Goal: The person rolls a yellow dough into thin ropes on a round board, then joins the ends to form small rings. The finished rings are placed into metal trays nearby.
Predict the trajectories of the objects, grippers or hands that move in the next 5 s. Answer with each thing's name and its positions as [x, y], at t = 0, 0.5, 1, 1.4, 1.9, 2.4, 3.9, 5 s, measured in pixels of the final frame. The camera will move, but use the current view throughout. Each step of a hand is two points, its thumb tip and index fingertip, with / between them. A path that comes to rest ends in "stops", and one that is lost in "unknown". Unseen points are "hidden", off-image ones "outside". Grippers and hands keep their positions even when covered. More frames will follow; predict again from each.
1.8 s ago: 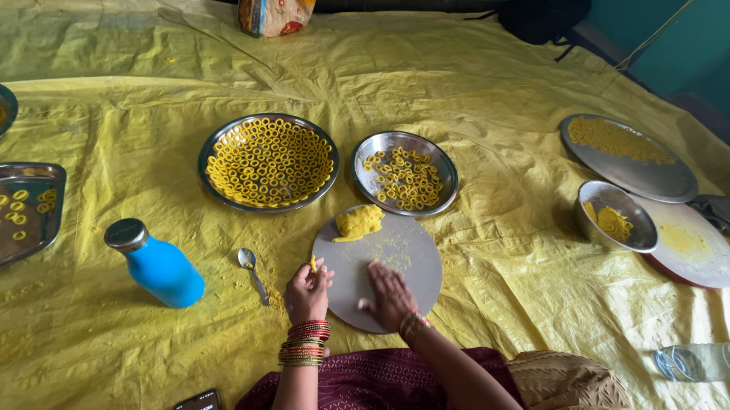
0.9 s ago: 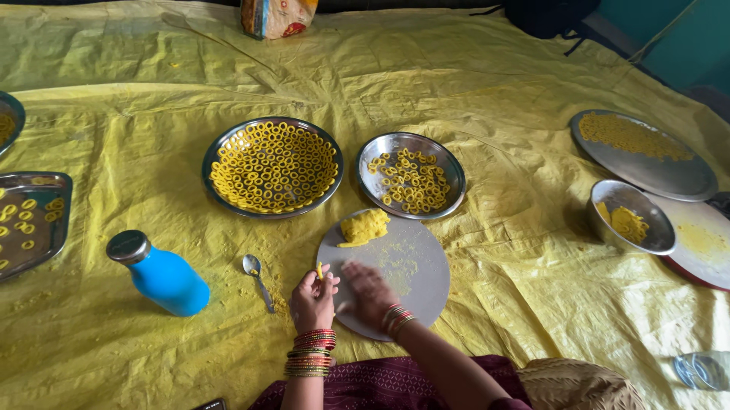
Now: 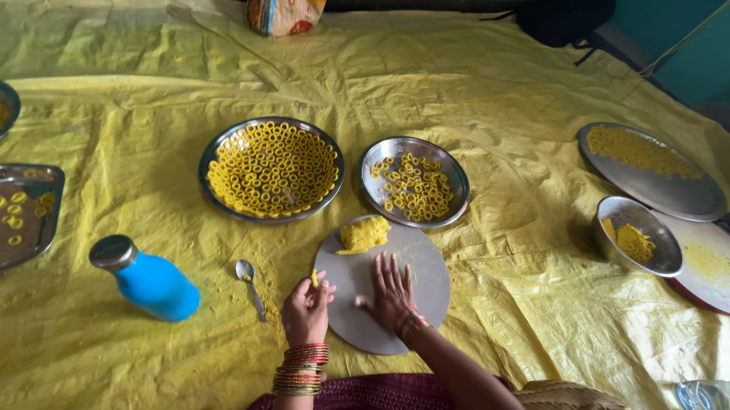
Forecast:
thin yellow dough rope: [315, 278] [326, 281] [324, 279] [323, 277] [328, 274] stops
left hand: [325, 282]/[323, 274] [335, 284]/[333, 275] [334, 283]/[332, 274] [333, 280]/[331, 271] [336, 278]/[334, 270] stops
right hand: [363, 279]/[391, 242] [374, 278]/[396, 239] [355, 277]/[384, 238] [371, 266]/[404, 234] [360, 277]/[389, 238] [354, 277]/[386, 242] [347, 277]/[379, 239] [397, 257]/[428, 233]

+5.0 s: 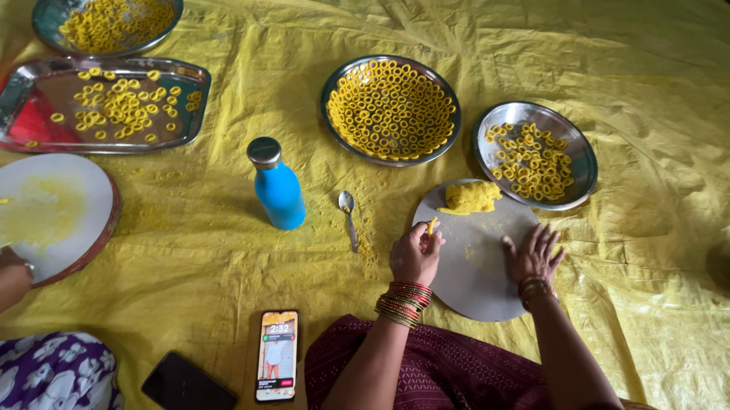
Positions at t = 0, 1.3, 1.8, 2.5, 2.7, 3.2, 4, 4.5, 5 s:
thin yellow dough rope: [431, 227] [427, 224] [416, 225] [421, 227] [416, 226] [425, 226] [446, 267] [456, 278] [448, 278]
left hand: [437, 230]/[438, 225] [433, 229]/[432, 221] [424, 230]/[423, 221] [427, 231]/[426, 222] [425, 230]/[424, 220] [433, 232]/[432, 224] [454, 244]/[458, 243] [439, 245]/[417, 218] [430, 263]/[433, 255]
right hand: [497, 231]/[538, 214] [520, 246]/[558, 243] [412, 265]/[420, 231] [407, 309]/[413, 268] [450, 263]/[470, 225] [410, 284]/[427, 244] [439, 286]/[431, 270] [485, 292]/[496, 278] [459, 287]/[464, 268]

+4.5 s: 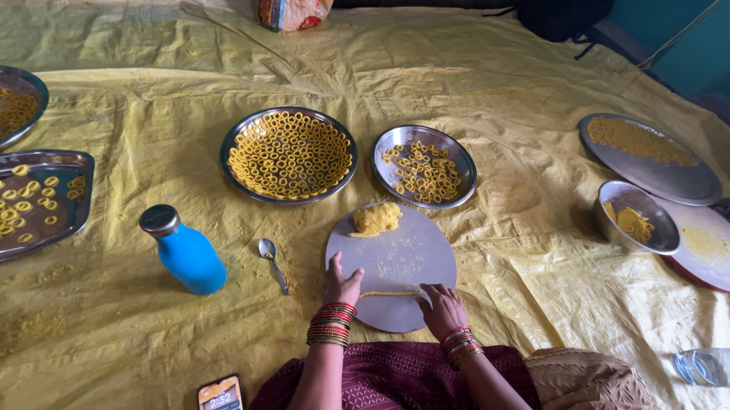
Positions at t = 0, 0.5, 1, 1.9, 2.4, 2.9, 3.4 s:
left hand: [362, 266]/[336, 247] [359, 285]/[360, 278] [365, 282]/[365, 274] [389, 285]/[388, 285] [384, 282]/[383, 283] [383, 281]/[383, 284] [385, 287]/[384, 288]
right hand: [413, 297]/[419, 281] [388, 300]/[388, 281] [384, 294]/[382, 289] [392, 284]/[389, 281] [389, 290]/[390, 285] [381, 299]/[381, 285] [396, 290]/[394, 286]

